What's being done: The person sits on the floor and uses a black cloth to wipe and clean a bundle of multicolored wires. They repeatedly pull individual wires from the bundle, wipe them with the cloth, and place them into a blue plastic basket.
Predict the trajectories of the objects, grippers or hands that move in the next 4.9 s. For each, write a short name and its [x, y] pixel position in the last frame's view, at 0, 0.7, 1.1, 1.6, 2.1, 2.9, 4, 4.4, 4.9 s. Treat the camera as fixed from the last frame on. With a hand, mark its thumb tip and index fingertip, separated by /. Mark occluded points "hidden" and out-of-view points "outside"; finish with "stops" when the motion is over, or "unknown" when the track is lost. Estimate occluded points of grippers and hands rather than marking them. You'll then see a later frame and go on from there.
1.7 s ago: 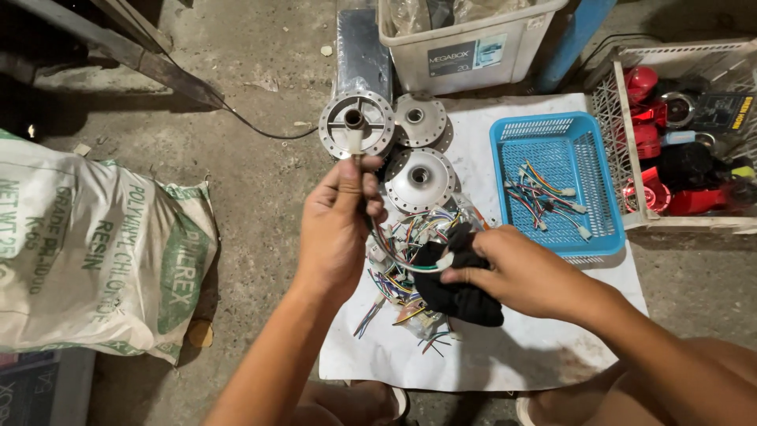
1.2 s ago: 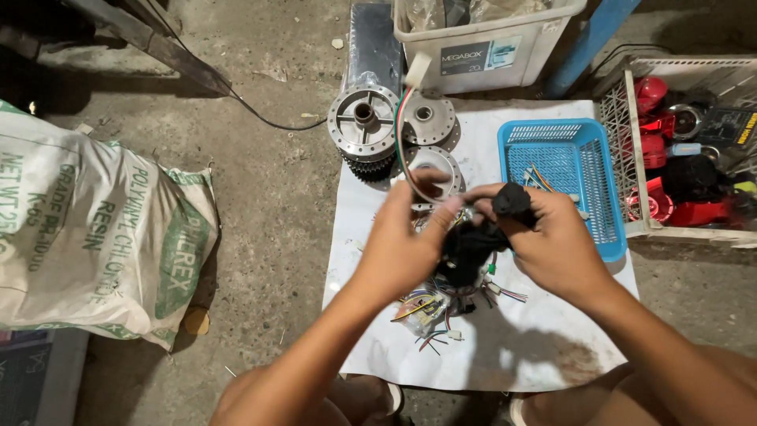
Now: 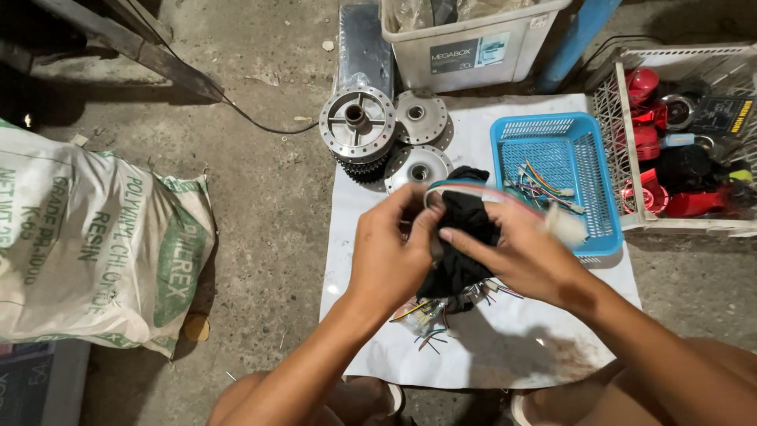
black cloth: [459, 237] [486, 185] [488, 193] [476, 205] [476, 210] [526, 179] [499, 204] [489, 196] [471, 228]
multicolored wire lead with two white connectors: [479, 189] [411, 122] [436, 116] [466, 121] [463, 114] [574, 147] [444, 209] [409, 208] [408, 224]
left hand: [436, 211]/[444, 205] [428, 191]/[431, 179] [442, 190]/[440, 190] [449, 198]/[447, 194] [441, 192]/[447, 178] [468, 219]/[460, 216] [469, 220]/[460, 191] [439, 197]/[438, 183] [442, 226]/[443, 209]
right hand: [447, 234]/[447, 240] [468, 209]/[477, 186] [484, 166]/[495, 167] [509, 152]/[486, 185] [473, 217]/[474, 204] [486, 191]/[501, 169] [486, 227]/[482, 205] [478, 216]/[481, 214] [465, 229]/[451, 198]

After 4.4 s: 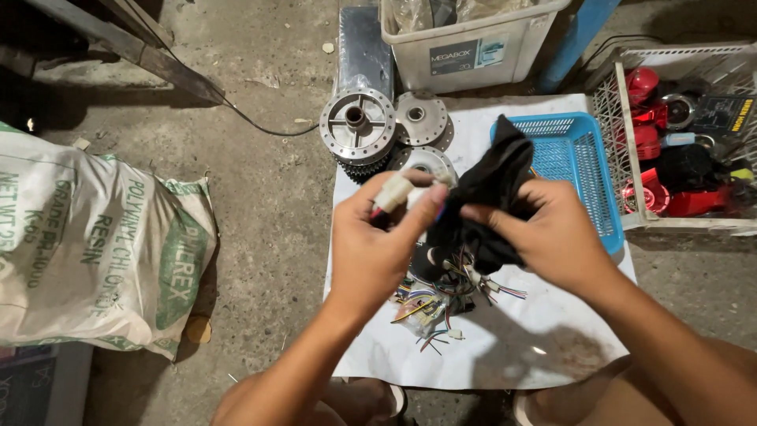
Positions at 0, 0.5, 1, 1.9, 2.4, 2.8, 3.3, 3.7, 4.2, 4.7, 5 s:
black cloth: [487, 199] [471, 230] [490, 224] [466, 263] [484, 251] [467, 299] [526, 276] [556, 302] [574, 283] [544, 265] [487, 272]
multicolored wire lead with two white connectors: [408, 211] [408, 227] [427, 258] [438, 236] [444, 227] [412, 241] [477, 175] [557, 203] [576, 202] stops
left hand: [438, 199]/[437, 186] [441, 228]/[442, 212] [418, 204]/[426, 199] [458, 242]/[447, 219] [442, 218]/[450, 200] [397, 188]/[407, 148] [508, 222]/[510, 213] [559, 235]/[547, 241] [583, 227]/[580, 226] [538, 227]/[553, 229] [460, 235]/[465, 232]
right hand: [477, 218]/[480, 216] [464, 231]/[450, 200] [501, 187]/[493, 163] [453, 243]/[447, 222] [481, 217]/[473, 198] [449, 291]/[423, 233] [516, 251]/[504, 235] [548, 270]/[539, 255] [590, 269]/[586, 260] [562, 250]/[559, 244] [491, 259]/[492, 255]

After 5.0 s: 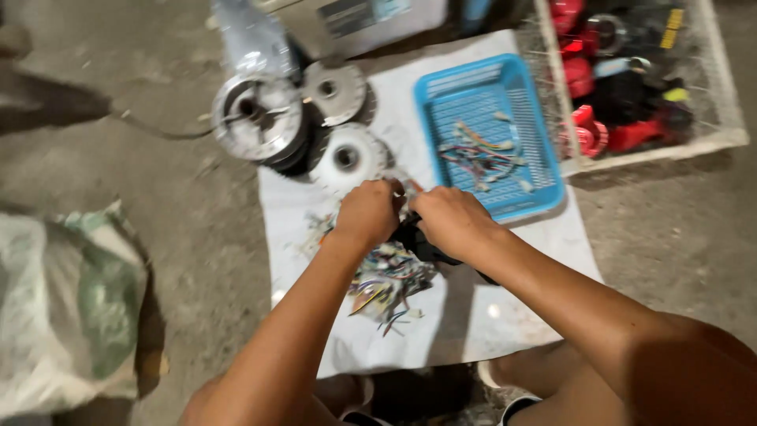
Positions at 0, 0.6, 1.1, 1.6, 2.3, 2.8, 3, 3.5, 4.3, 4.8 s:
black cloth: [423, 240] [394, 251] [397, 246] [368, 197] [393, 157] [340, 212] [348, 230] [344, 202] [350, 201] [363, 229]
short multicolored wire pigtail with one white connector: hidden hidden hidden hidden [360, 195] [323, 177] [334, 192] [324, 195] [309, 199] [334, 236]
left hand: [391, 204]/[398, 199] [366, 239]/[369, 240] [379, 236]/[390, 230] [345, 154]/[352, 143] [364, 219]/[353, 177] [319, 198]/[319, 161] [334, 211]/[327, 181] [321, 206]/[320, 189] [291, 199]/[295, 153] [313, 213]/[292, 145]
right hand: [425, 226]/[427, 220] [396, 238]/[399, 231] [404, 233]/[407, 224] [345, 162]/[342, 114] [386, 146]/[391, 122] [320, 236]/[302, 133] [342, 195]/[323, 171] [296, 197]/[300, 126] [339, 176]/[358, 104] [346, 149]/[329, 146]

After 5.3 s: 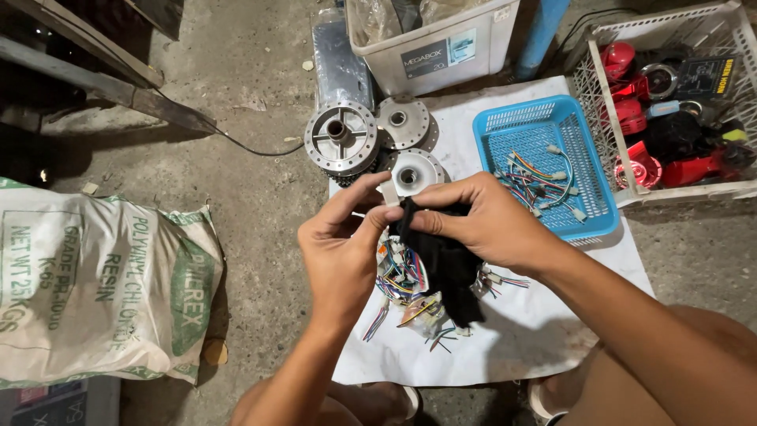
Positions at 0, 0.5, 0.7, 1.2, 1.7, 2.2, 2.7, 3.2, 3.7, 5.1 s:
black cloth: [447, 263] [441, 255] [440, 250] [424, 267] [452, 211] [439, 239] [422, 241] [444, 221] [450, 227] [445, 218]
short multicolored wire pigtail with one white connector: [405, 234] [419, 238] [396, 215] [357, 206] [405, 229] [399, 215] [370, 213] [384, 197] [413, 213] [411, 213]
left hand: [393, 211]/[387, 178] [413, 211]/[408, 194] [396, 198]/[389, 186] [335, 162]/[334, 167] [393, 202]/[384, 183] [399, 208]/[398, 196] [347, 184]/[348, 178] [379, 196]/[379, 175] [411, 222]/[410, 196] [415, 219]/[420, 208]
right hand: [413, 226]/[398, 214] [405, 239]/[398, 228] [399, 229]/[392, 227] [392, 250]/[386, 252] [433, 175]/[424, 169] [408, 229]/[399, 218] [403, 246]/[396, 236] [432, 187]/[420, 183] [428, 222]/[421, 193] [415, 196]/[416, 190]

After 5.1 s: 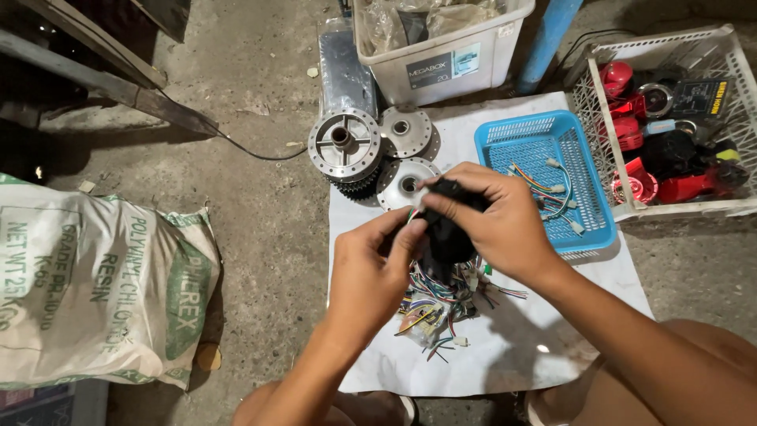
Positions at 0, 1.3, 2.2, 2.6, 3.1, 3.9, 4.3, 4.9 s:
black cloth: [450, 225] [521, 294] [464, 281] [419, 286] [433, 285] [439, 283] [395, 261] [389, 289]
short multicolored wire pigtail with one white connector: [416, 219] [536, 189] hidden hidden hidden hidden hidden hidden
green, red and blue wire lead with white connectors: hidden hidden hidden hidden hidden [379, 260] [359, 248] [351, 254]
left hand: [420, 225]/[424, 214] [527, 191]/[532, 187] [444, 243]/[422, 233] [371, 302]/[362, 295] [402, 276]/[394, 257] [380, 267]/[381, 250] [358, 272]/[358, 243] [317, 254]/[303, 225]
right hand: [421, 202]/[421, 196] [521, 283]/[522, 287] [479, 290]/[478, 272] [431, 305]/[425, 293] [442, 317]/[434, 306] [460, 275]/[427, 268] [409, 268]/[379, 237] [390, 298]/[380, 282]

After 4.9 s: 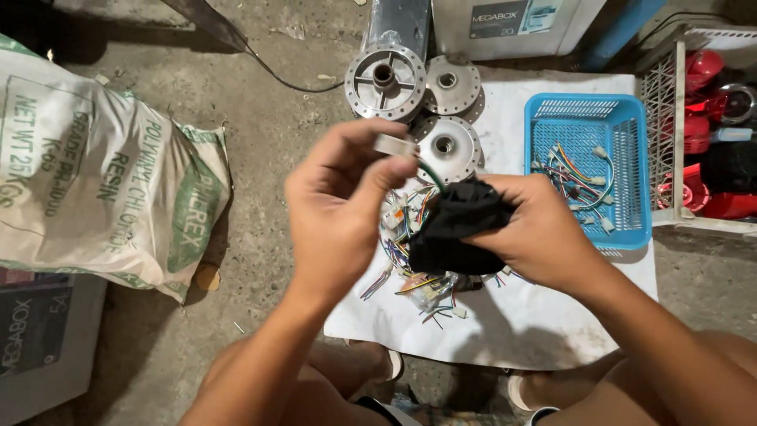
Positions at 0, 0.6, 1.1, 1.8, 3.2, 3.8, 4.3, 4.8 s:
black cloth: [457, 227] [509, 178] [497, 192] [532, 150] [447, 235] [469, 236] [464, 230] [462, 239]
green, red and blue wire lead with white connectors: [433, 178] [413, 155] [468, 186] [460, 162] [381, 199] [417, 198] [412, 198] [406, 206]
left hand: [408, 165]/[402, 127] [418, 171]/[426, 156] [462, 207]/[464, 195] [455, 194]/[457, 182] [348, 117]/[360, 115] [406, 148]/[402, 140] [400, 148]/[396, 140] [382, 141]/[382, 134]
right hand: [456, 236]/[447, 218] [552, 172]/[513, 131] [492, 211]/[483, 188] [555, 140]/[547, 118] [442, 250]/[442, 230] [458, 257]/[451, 232] [454, 253]/[447, 231] [452, 262]/[447, 237]

